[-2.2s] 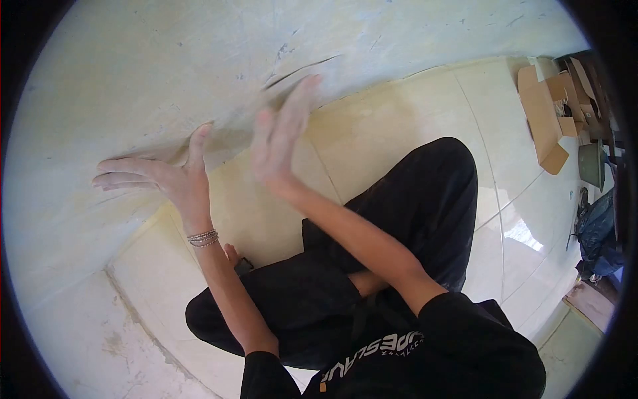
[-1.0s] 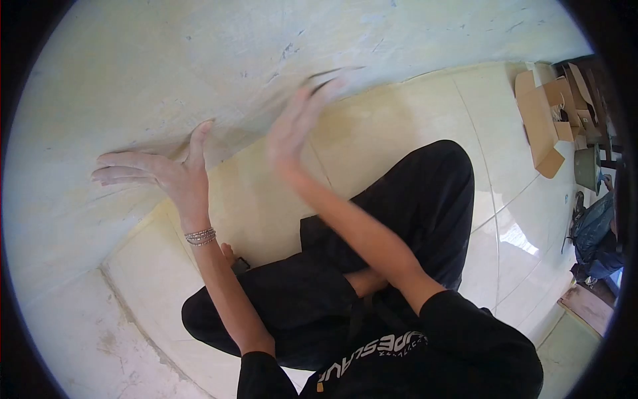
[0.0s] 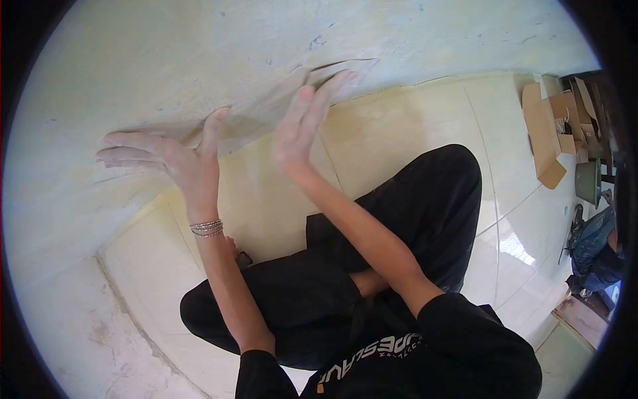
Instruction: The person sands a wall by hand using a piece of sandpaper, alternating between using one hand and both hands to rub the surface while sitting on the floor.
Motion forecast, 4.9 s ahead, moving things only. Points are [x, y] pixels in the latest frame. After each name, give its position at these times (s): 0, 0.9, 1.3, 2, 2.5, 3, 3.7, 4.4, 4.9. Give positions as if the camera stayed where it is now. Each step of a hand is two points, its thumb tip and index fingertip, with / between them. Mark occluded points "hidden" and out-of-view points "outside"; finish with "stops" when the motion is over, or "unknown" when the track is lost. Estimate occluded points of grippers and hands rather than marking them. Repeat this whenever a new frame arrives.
gray folded sandpaper: [339, 73] [367, 59] [345, 69] [283, 100] [342, 75] [307, 93] [269, 111] [272, 108] outside
right hand: [299, 90]/[342, 74] [311, 79]/[359, 63] [290, 94]/[339, 76] [242, 136]/[289, 99] [295, 92]/[344, 75] [272, 113]/[316, 88] [236, 148]/[277, 104] [230, 147]/[272, 103] [243, 12]/outside

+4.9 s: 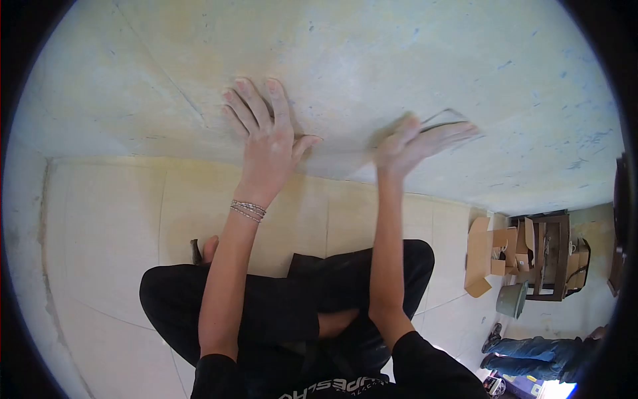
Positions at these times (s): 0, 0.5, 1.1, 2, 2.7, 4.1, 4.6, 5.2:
gray folded sandpaper: [449, 127] [462, 152] [372, 163] [422, 161] [454, 148] [390, 151] [457, 152] [468, 159]
right hand: [405, 113]/[466, 126] [439, 145]/[471, 154] [333, 161]/[379, 159] [403, 153]/[434, 160] [427, 135]/[457, 149] [346, 143]/[397, 144] [446, 143]/[467, 154] [456, 151]/[475, 160]

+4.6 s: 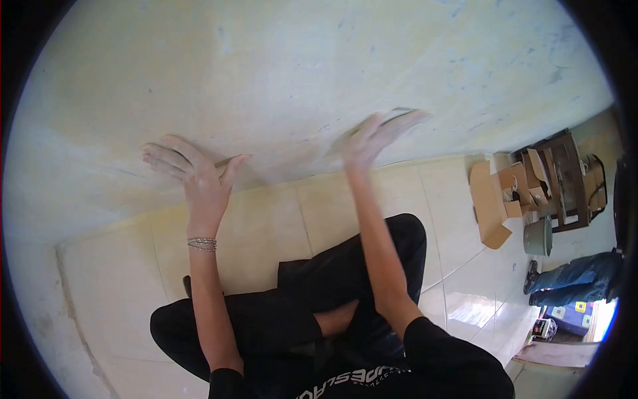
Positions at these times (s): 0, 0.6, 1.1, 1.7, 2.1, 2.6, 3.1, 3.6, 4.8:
gray folded sandpaper: [403, 117] [421, 119] [426, 139] [428, 132] [430, 134] [423, 120] [426, 117] [423, 109] [426, 138]
right hand: [383, 113]/[419, 114] [401, 117]/[432, 115] [430, 134]/[428, 141] [418, 126]/[432, 130] [422, 129]/[433, 134] [417, 123]/[434, 125] [420, 123]/[438, 123] [416, 119]/[437, 120] [420, 133]/[427, 141]

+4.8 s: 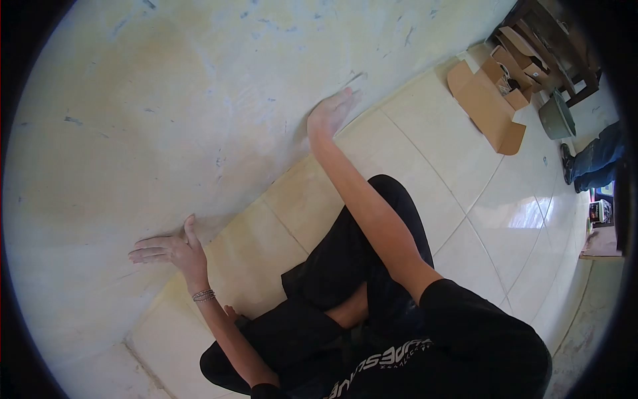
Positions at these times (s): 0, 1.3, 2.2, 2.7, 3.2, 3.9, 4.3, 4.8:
gray folded sandpaper: [353, 85] [356, 81] [351, 81] [355, 86] [357, 86] [334, 52] stops
right hand: [339, 86]/[359, 85] [338, 83]/[358, 85] [335, 85]/[357, 85] [343, 83]/[359, 89] [342, 89]/[355, 92] [334, 73]/[360, 63] [336, 74]/[361, 65] [331, 71]/[362, 60]

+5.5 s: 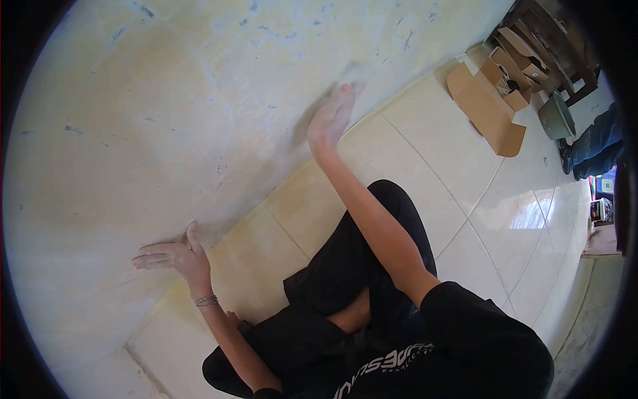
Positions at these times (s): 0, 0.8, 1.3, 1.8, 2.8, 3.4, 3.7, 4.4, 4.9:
gray folded sandpaper: [352, 76] [361, 89] [363, 70] [341, 71] [290, 82] [114, 263] [131, 282] [117, 308] [111, 310]
left hand: [195, 225]/[144, 253] [192, 223]/[141, 253] [196, 225]/[144, 253] [193, 224]/[143, 253] [193, 222]/[141, 252] [168, 277]/[120, 264] [150, 279]/[129, 280] [132, 279]/[122, 302] [124, 290]/[116, 305]
right hand: [343, 88]/[360, 86] [347, 87]/[360, 90] [345, 78]/[364, 72] [322, 90]/[347, 74] [262, 124]/[305, 87] [155, 261]/[127, 261] [188, 247]/[174, 244] [230, 250]/[233, 248] [227, 250]/[231, 248]

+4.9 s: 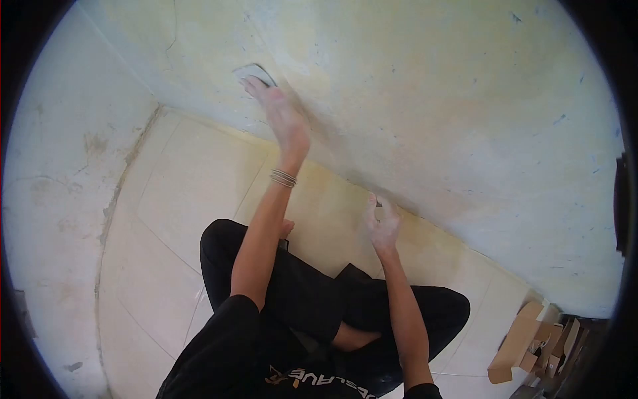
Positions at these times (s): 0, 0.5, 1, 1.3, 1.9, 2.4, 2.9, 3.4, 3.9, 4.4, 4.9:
gray folded sandpaper: [254, 77] [286, 81] [280, 75] [284, 81] [271, 84] [297, 110] [326, 127] [321, 115] [298, 83] [269, 70] [263, 92]
left hand: [301, 93]/[258, 81] [331, 109]/[280, 76] [342, 109]/[284, 80] [343, 112]/[285, 86] [328, 107]/[277, 92] [344, 122]/[299, 111] [361, 140]/[318, 122] [365, 137]/[316, 114] [348, 115]/[298, 92] [334, 99]/[279, 82] [322, 108]/[278, 102]

